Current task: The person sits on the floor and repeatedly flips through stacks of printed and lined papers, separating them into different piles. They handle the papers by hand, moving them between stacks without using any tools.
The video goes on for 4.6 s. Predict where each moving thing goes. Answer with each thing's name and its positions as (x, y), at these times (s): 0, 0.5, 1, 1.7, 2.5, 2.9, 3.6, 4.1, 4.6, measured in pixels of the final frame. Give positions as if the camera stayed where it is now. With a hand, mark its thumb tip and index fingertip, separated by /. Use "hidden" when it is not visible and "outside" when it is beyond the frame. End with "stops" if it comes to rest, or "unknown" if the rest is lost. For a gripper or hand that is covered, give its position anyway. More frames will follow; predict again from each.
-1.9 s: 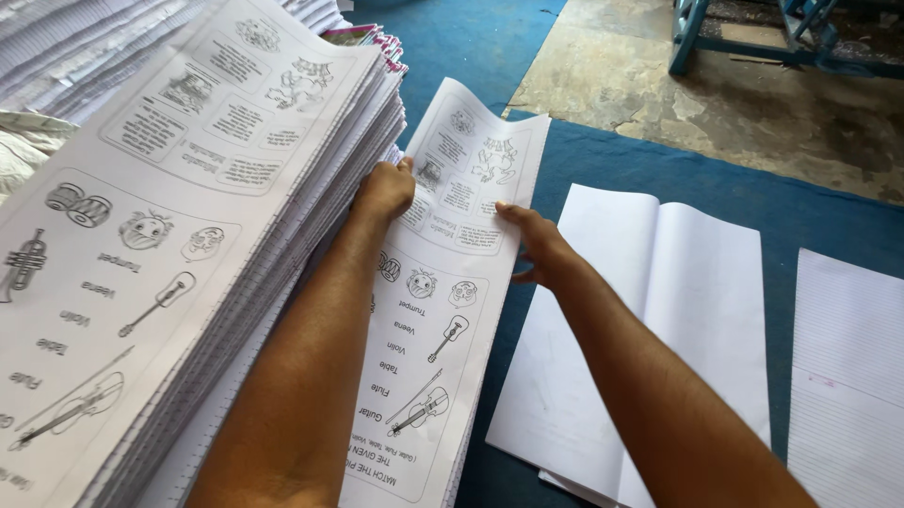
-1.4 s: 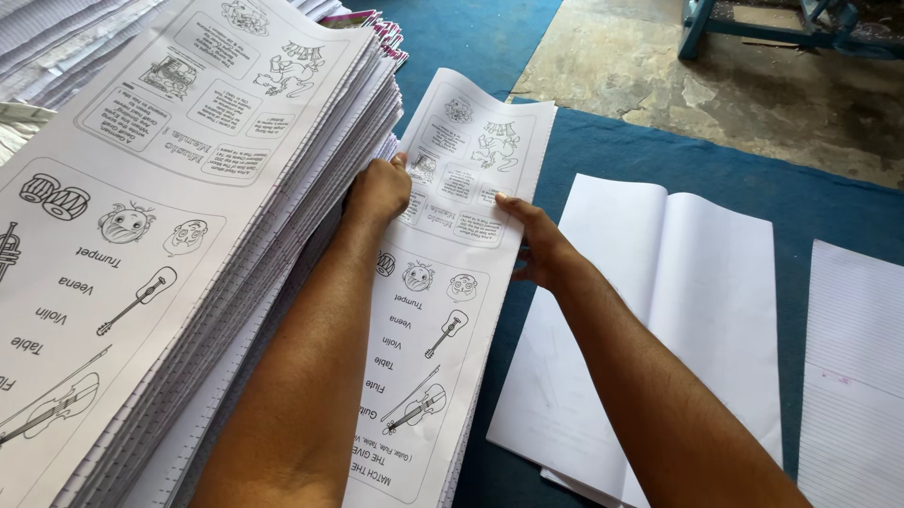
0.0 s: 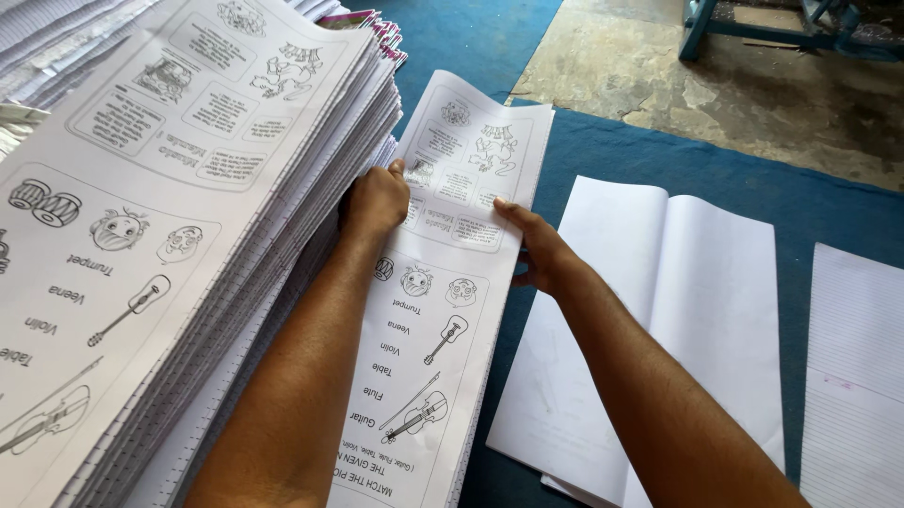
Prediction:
large lined sheet with centre crease: (862, 381) (862, 381) (862, 381) (862, 381) (862, 381) (862, 381) outside outside outside
left hand: (404, 152)/(397, 191) (407, 167)/(392, 135) (475, 165)/(493, 139) (764, 439)/(762, 418) outside outside outside outside outside
right hand: (499, 200)/(504, 219) (497, 199)/(545, 205) (555, 187)/(560, 216) (760, 409)/(738, 418) outside outside outside outside outside

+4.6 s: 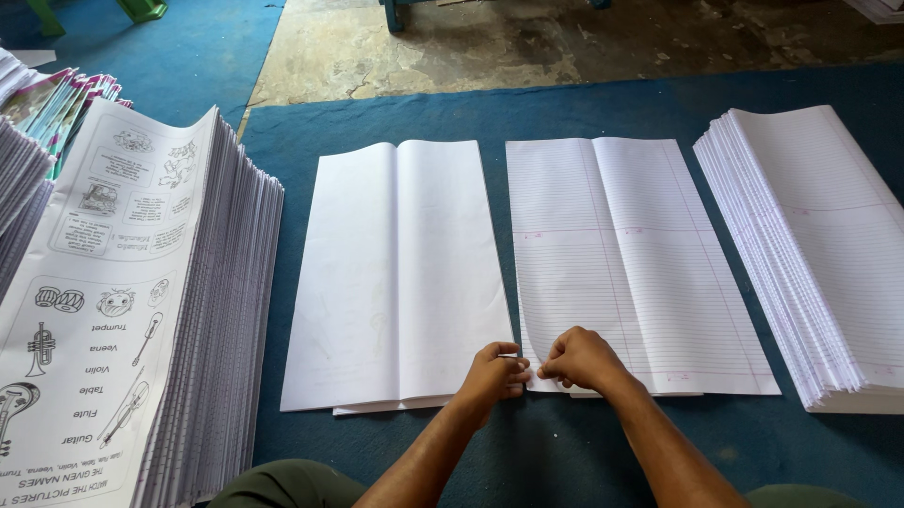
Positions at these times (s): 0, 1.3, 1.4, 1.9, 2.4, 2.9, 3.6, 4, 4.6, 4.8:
folded bundle of lined pages: (831, 217) (831, 217) (831, 217) (839, 217) (818, 228) (818, 233) (752, 197) (686, 227) (680, 238) (677, 243)
large lined sheet with centre crease: (621, 247) (604, 259) (604, 257) (601, 257) (600, 257) (601, 257) (600, 257) (564, 258) stops
left hand: (517, 364)/(512, 350) (526, 351)/(511, 316) (525, 349)/(510, 314) (524, 346)/(512, 317) (520, 346)/(507, 316) (518, 346)/(505, 317) (514, 339)/(509, 327) stops
right hand: (539, 374)/(553, 373) (778, 305)/(820, 301) (782, 308)/(820, 303) (812, 303)/(818, 309) (742, 314)/(801, 295) (782, 302)/(807, 297) (773, 240)/(790, 215) (711, 254)/(719, 240) (717, 281)/(738, 258) (712, 282)/(737, 259)

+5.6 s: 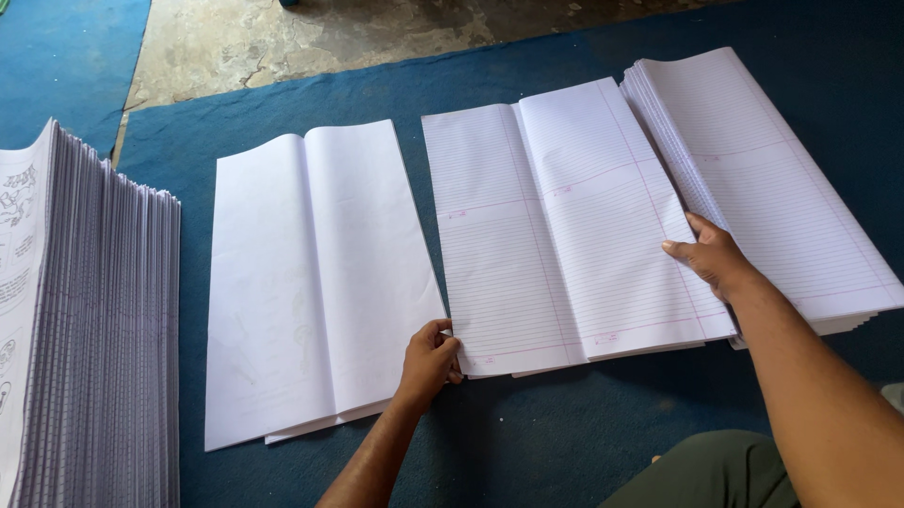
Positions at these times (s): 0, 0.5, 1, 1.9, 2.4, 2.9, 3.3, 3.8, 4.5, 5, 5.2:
folded bundle of lined pages: (617, 212) (616, 214) (613, 213) (614, 215) (613, 216) (661, 236) hidden hidden hidden hidden hidden
large lined sheet with centre crease: (514, 230) (514, 229) (514, 228) (516, 228) (521, 230) (592, 200) (614, 207) (612, 214) (591, 221) stops
left hand: (455, 340)/(454, 324) (454, 341)/(452, 322) (453, 341)/(452, 322) (455, 337)/(462, 330) (503, 299)/(510, 311) (642, 280)/(647, 290) (655, 282)/(655, 290) (551, 305)/(557, 312) (563, 312)/(559, 322) stops
right hand: (662, 246)/(687, 218) (663, 249)/(686, 221) (660, 249)/(684, 220) (658, 252)/(683, 225) (660, 255)/(684, 231) (660, 246)/(672, 234) (652, 233)/(670, 232) (655, 253)/(673, 237) (623, 269)/(648, 255) (627, 241)/(637, 256) (628, 247)/(638, 257)

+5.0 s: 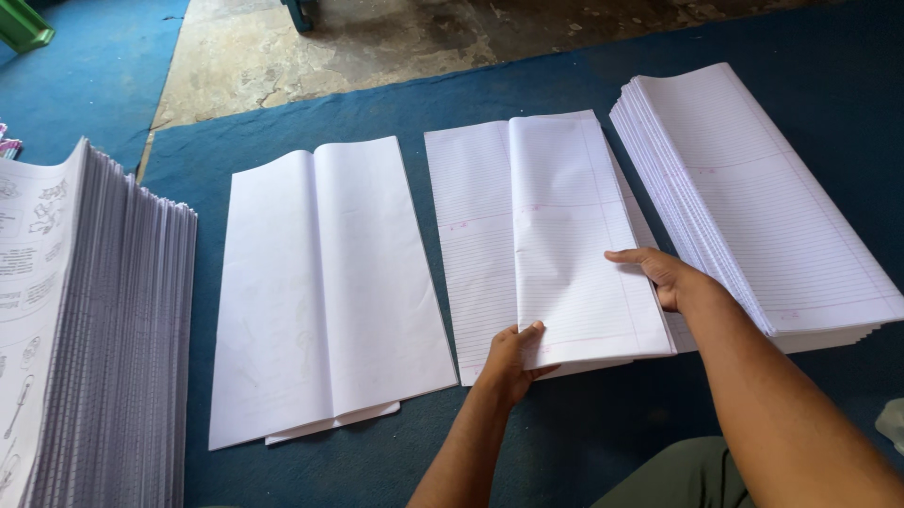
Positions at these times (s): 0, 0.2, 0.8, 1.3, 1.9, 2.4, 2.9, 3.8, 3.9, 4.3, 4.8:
large lined sheet with centre crease: (576, 233) (578, 234) (577, 232) (520, 235) (488, 256) (484, 256) (483, 252) (481, 252) (481, 253) (479, 252) (418, 234)
printed instrument sheet with blank white back: (322, 275) (322, 275) (322, 275) (322, 275) (322, 275) (322, 275) (315, 264) (315, 263) (315, 264) (309, 268) (293, 270)
left hand: (538, 324)/(542, 329) (540, 323)/(542, 329) (515, 314)/(522, 333) (407, 325)/(410, 333) (242, 366)/(230, 369) (233, 379)/(208, 385) (227, 376)/(204, 379) (238, 362)/(220, 371) (243, 355)/(222, 365) (233, 328)/(226, 324) (263, 311)/(262, 307)
right hand: (607, 253)/(620, 269) (608, 259)/(621, 269) (607, 268)/(615, 254) (556, 275)/(559, 255) (520, 295)/(526, 279) (512, 301)/(523, 288) (509, 299)/(522, 286) (507, 298)/(520, 283) (507, 298)/(520, 283) (505, 298)/(518, 282) (451, 277)/(458, 264)

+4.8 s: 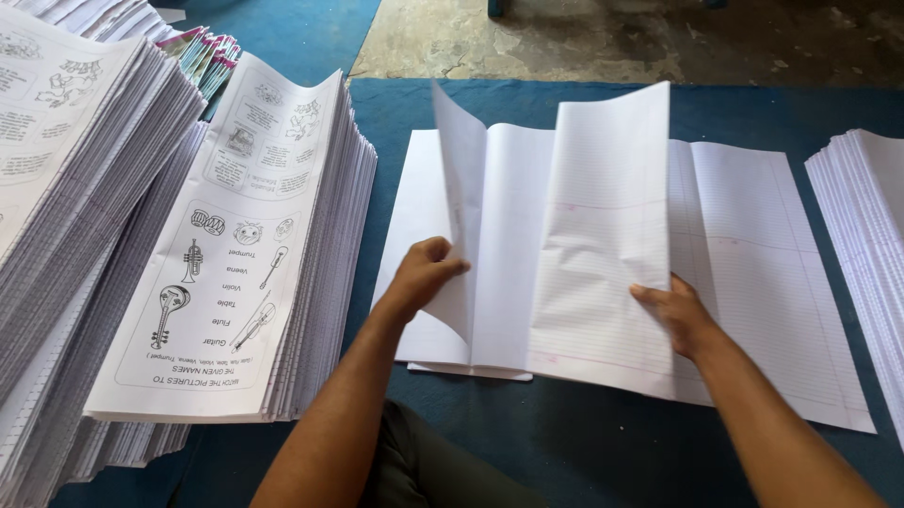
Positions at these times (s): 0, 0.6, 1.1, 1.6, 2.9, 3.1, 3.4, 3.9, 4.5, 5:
large lined sheet with centre crease: (605, 237) (543, 239) (551, 231) (553, 218) (565, 219) hidden hidden hidden hidden hidden
printed instrument sheet with blank white back: (470, 237) (497, 216) (504, 219) (504, 225) (519, 215) (526, 221) (522, 230) (523, 231) (525, 229) (528, 239)
left hand: (467, 265)/(459, 261) (507, 269)/(500, 269) (516, 254)/(514, 263) (453, 268)/(456, 270) (471, 252)/(476, 265) (481, 258)/(479, 269) (483, 274)/(477, 278) (484, 272)/(482, 280) (486, 270)/(483, 279) (479, 272)/(477, 290)
right hand: (631, 288)/(633, 277) (544, 268)/(547, 260) (549, 265)/(551, 254) (548, 265)/(549, 256) (564, 241)/(557, 246) (569, 226)/(550, 241) (544, 263)/(557, 269) (548, 267)/(572, 259) (562, 254)/(564, 266) (571, 269)/(565, 279)

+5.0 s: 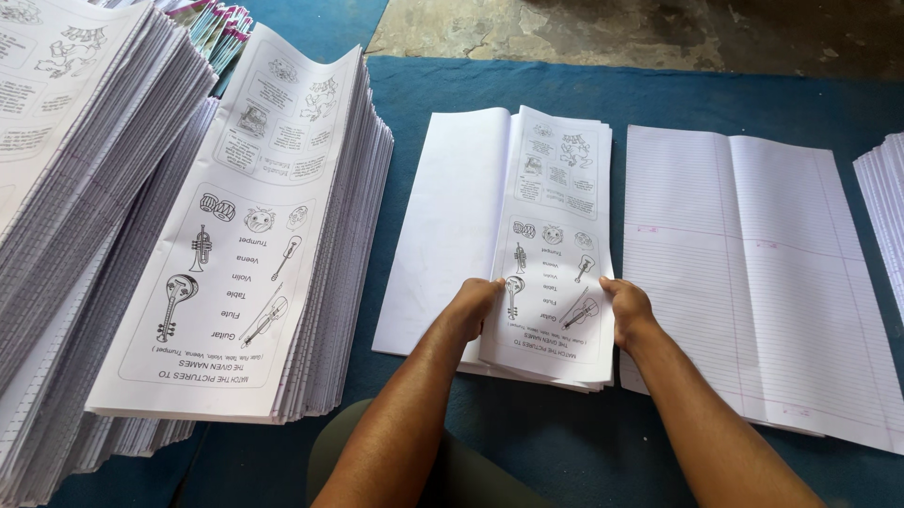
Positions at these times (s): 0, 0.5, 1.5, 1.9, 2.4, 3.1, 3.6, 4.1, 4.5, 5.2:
printed instrument sheet with blank white back: (554, 240) (553, 237) (576, 241) (593, 234) (633, 156) (727, 134) (732, 151) (721, 143) (715, 139) (708, 133)
left hand: (503, 278)/(499, 295) (514, 291)/(505, 295) (535, 297)/(525, 306) (540, 291)/(538, 302) (566, 198)/(573, 199) (619, 190)/(632, 185) (618, 212)/(623, 198) (613, 214)/(621, 216) (604, 229)/(608, 227) (601, 221)/(604, 226)
right hand: (603, 277)/(594, 286) (584, 279)/(599, 276) (608, 277)/(610, 283) (626, 279)/(623, 260) (673, 265)/(671, 240) (755, 223)/(773, 191) (745, 236)/(780, 187) (731, 229)/(741, 210) (706, 246)/(721, 225) (706, 253)/(718, 226)

